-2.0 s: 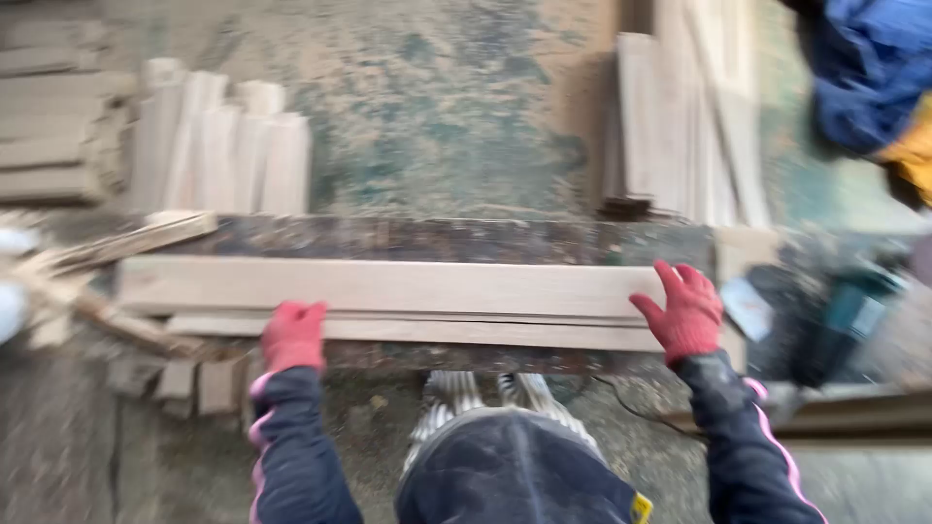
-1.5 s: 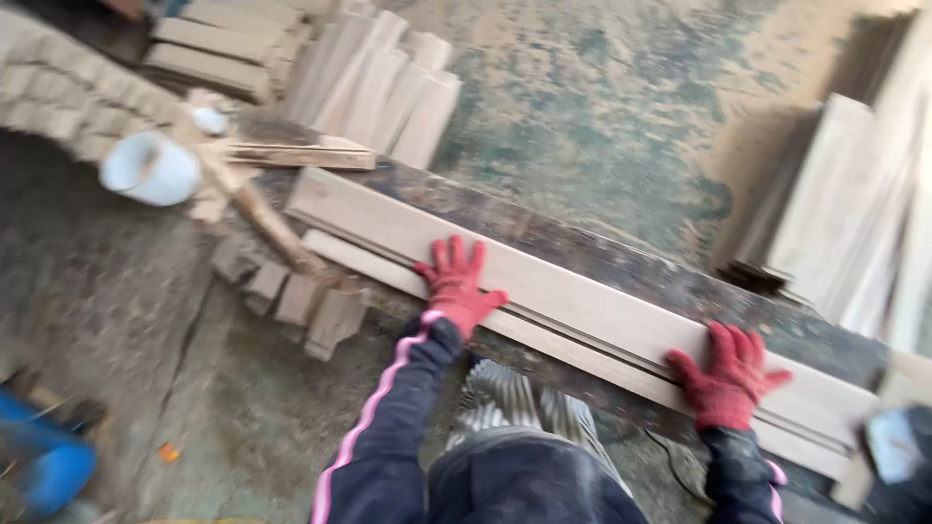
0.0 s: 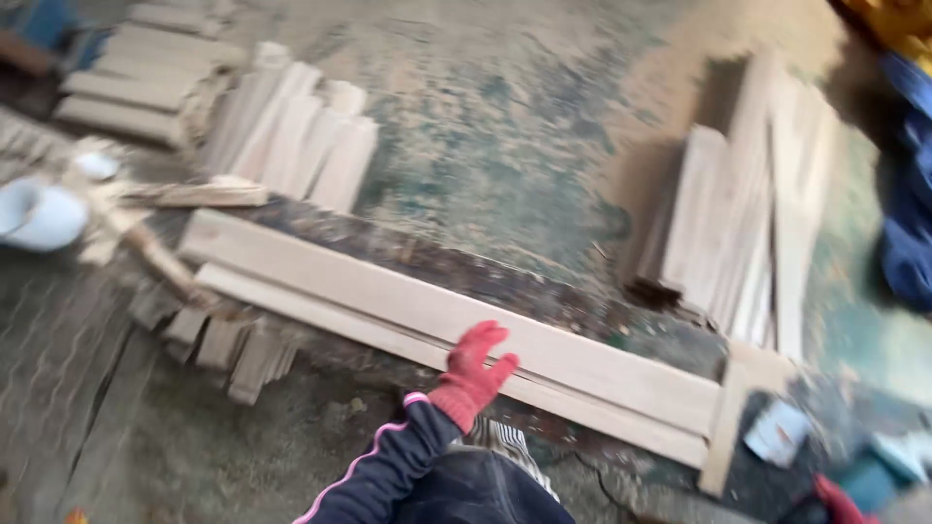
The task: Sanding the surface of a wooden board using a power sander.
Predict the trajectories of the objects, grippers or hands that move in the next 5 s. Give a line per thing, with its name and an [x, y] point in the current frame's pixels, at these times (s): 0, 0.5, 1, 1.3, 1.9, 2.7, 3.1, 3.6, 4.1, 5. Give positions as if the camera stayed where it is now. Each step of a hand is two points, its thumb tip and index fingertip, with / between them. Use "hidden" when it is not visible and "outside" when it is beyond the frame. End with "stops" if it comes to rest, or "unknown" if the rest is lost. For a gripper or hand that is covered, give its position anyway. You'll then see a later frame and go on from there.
teal and silver power sander: [874, 480] [317, 443] outside outside [42, 381] [232, 334] [266, 340] [249, 332] [191, 308] [75, 258]
left hand: [514, 359]/[506, 334] [405, 454]/[471, 408] [159, 366]/[197, 340] [156, 352]/[188, 350] [232, 385]/[265, 342] [345, 389]/[363, 354] [367, 392]/[383, 359] [352, 382]/[368, 351] [313, 353]/[329, 327] [247, 300]/[264, 281]
right hand: [813, 500]/[819, 470] [476, 465]/[447, 424] [190, 431]/[218, 375] [176, 423]/[220, 374] [232, 419]/[269, 382] [274, 391]/[310, 380] [308, 394]/[333, 390] [299, 389]/[327, 381] [260, 369]/[290, 359] [152, 320]/[182, 306]

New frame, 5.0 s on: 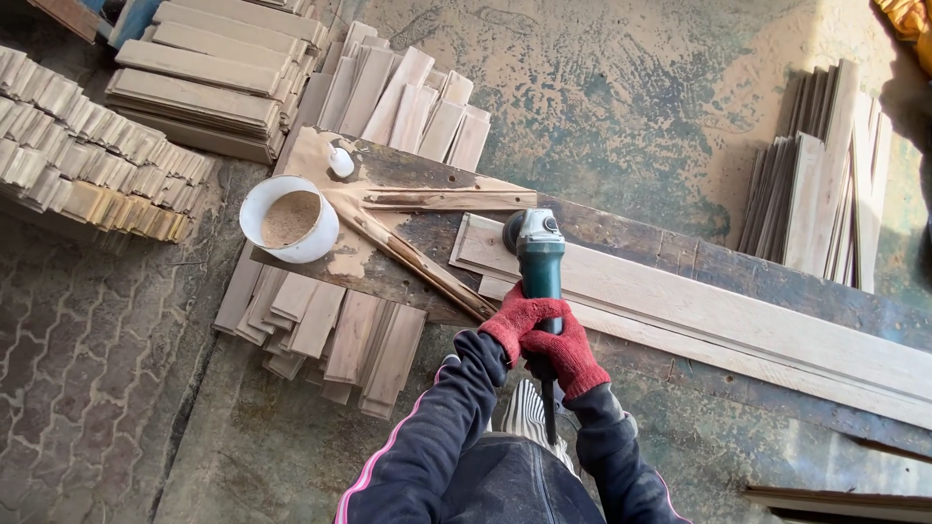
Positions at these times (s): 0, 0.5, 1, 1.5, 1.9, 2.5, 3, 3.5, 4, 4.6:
teal and silver power sander: [540, 272] [503, 266] [598, 293] [741, 353] [735, 354] [659, 339] [587, 313] [518, 293] [514, 286] [522, 287]
left hand: [569, 309]/[548, 287] [529, 297]/[509, 278] [620, 327]/[595, 304] [756, 394]/[726, 361] [748, 397]/[714, 364] [683, 385]/[654, 352] [611, 352]/[588, 329] [544, 319]/[520, 300] [539, 316]/[517, 296] [548, 313]/[524, 294]
right hand: [522, 336]/[535, 319] [490, 329]/[506, 310] [587, 354]/[599, 337] [702, 404]/[717, 393] [695, 408]/[711, 398] [628, 396]/[645, 387] [570, 382]/[585, 362] [507, 362]/[518, 337] [506, 357]/[518, 335] [515, 353]/[523, 330]

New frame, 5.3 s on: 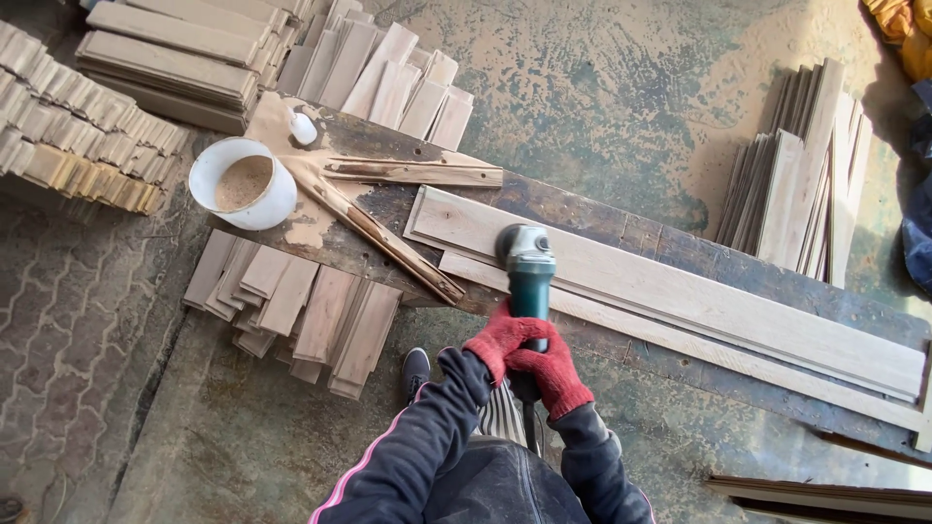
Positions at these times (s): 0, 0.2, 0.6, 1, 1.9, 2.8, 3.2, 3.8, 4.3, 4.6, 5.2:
teal and silver power sander: [529, 291] [538, 296] [583, 308] [579, 311] [490, 260] [480, 254] [460, 233] [485, 250] [498, 254] [589, 285] [532, 272]
left hand: [551, 324]/[533, 303] [560, 331]/[539, 304] [602, 351]/[584, 327] [588, 332]/[577, 324] [512, 284]/[496, 274] [505, 280]/[487, 266] [487, 259]/[472, 248] [505, 285]/[497, 267] [518, 289]/[512, 273] [600, 322]/[594, 304] [552, 303]/[533, 287]
right hand: [508, 357]/[520, 336] [519, 361]/[530, 340] [549, 366]/[566, 352] [551, 370]/[566, 352] [467, 326]/[479, 305] [467, 316]/[481, 302] [450, 293]/[463, 284] [481, 314]/[488, 302] [492, 320]/[501, 294] [561, 341]/[565, 329] [509, 334]/[527, 315]

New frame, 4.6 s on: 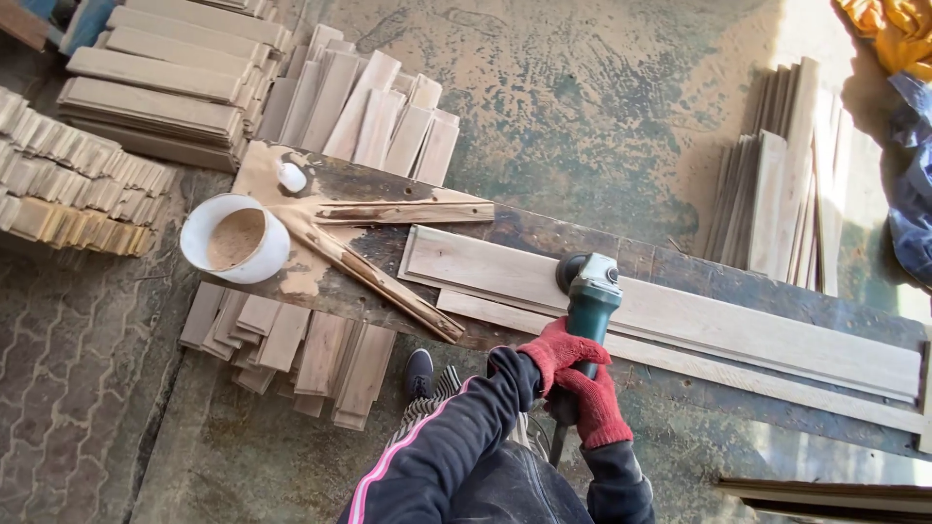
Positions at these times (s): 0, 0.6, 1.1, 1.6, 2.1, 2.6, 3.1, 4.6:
teal and silver power sander: [587, 317] [529, 306] [632, 320] [544, 311] [502, 314] [610, 338] [555, 335] [630, 327]
left hand: [600, 357]/[593, 336] [551, 335]/[531, 318] [647, 360]/[622, 334] [567, 346]/[550, 325] [525, 348]/[513, 330] [626, 377]/[612, 353] [579, 372]/[568, 348] [647, 362]/[629, 342]
right hand: [563, 375]/[566, 361] [511, 376]/[527, 353] [592, 378]/[607, 367] [521, 378]/[532, 362] [500, 383]/[505, 355] [587, 398]/[587, 383] [548, 404]/[550, 383] [603, 382]/[607, 370]

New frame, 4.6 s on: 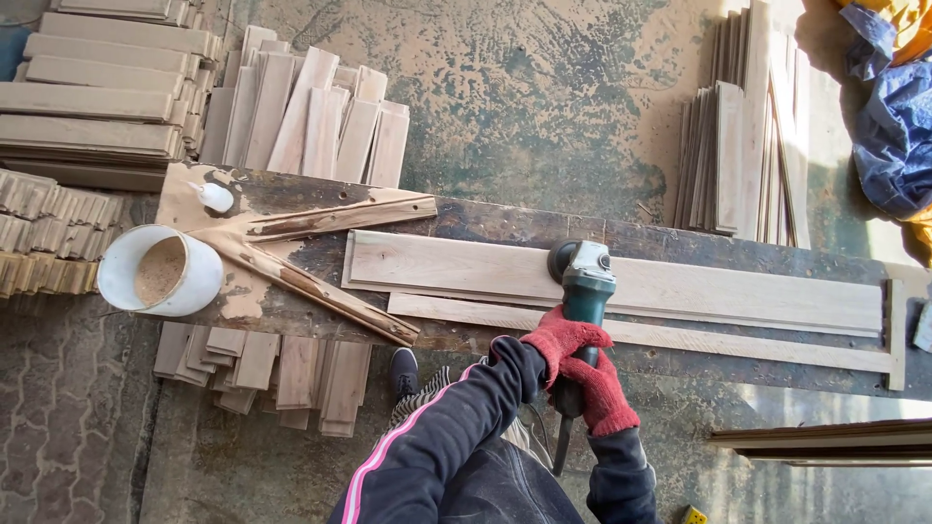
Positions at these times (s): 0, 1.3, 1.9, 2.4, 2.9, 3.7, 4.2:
teal and silver power sander: [582, 306] [594, 303] [517, 307] [404, 296] [419, 301] [392, 298] [394, 290]
left hand: [601, 340]/[585, 321] [604, 319]/[587, 313] [538, 341]/[528, 318] [431, 323]/[426, 305] [443, 332]/[434, 313] [426, 314]/[414, 302] [427, 306]/[415, 294]
right hand: [560, 365]/[565, 352] [561, 365]/[574, 353] [511, 372]/[512, 357] [415, 363]/[420, 347] [422, 368]/[431, 354] [395, 369]/[411, 350] [394, 364]/[410, 348]

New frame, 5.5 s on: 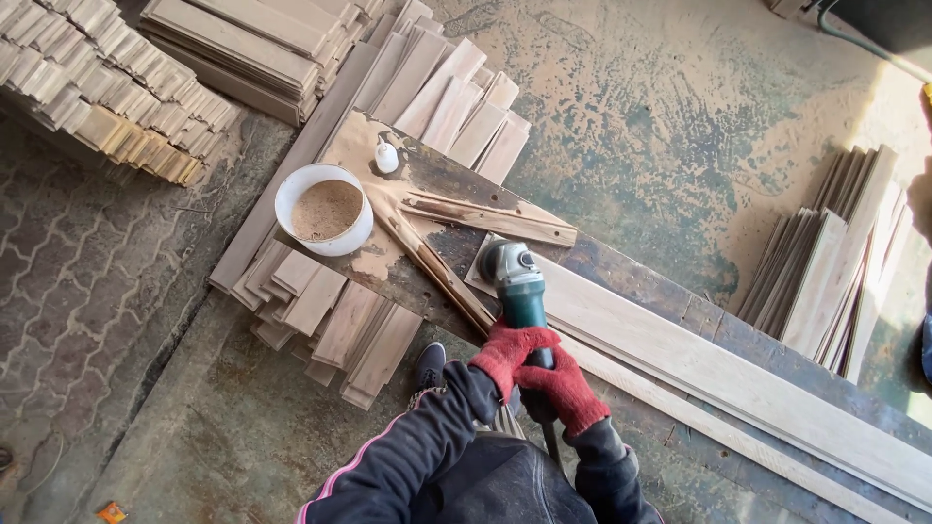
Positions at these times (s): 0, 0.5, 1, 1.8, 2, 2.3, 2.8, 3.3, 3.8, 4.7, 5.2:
teal and silver power sander: [523, 306] [518, 312] [609, 336] [558, 319] [542, 322] [591, 343] [538, 315] [543, 326] [666, 389] [582, 358] [513, 329]
left hand: [550, 339]/[536, 322] [548, 340]/[530, 323] [628, 377]/[617, 355] [580, 357]/[572, 337] [565, 348]/[544, 329] [609, 376]/[591, 352] [559, 340]/[541, 323] [567, 363]/[555, 344] [684, 431]/[667, 405] [597, 401]/[586, 374] [534, 368]/[527, 350]
right hand: [520, 375]/[526, 357] [510, 380]/[523, 363] [585, 395]/[585, 385] [546, 385]/[549, 368] [525, 389]/[539, 370] [560, 406]/[574, 396] [523, 389]/[535, 375] [537, 394]/[539, 377] [635, 442]/[631, 428] [557, 420]/[559, 409] [503, 394]/[508, 384]

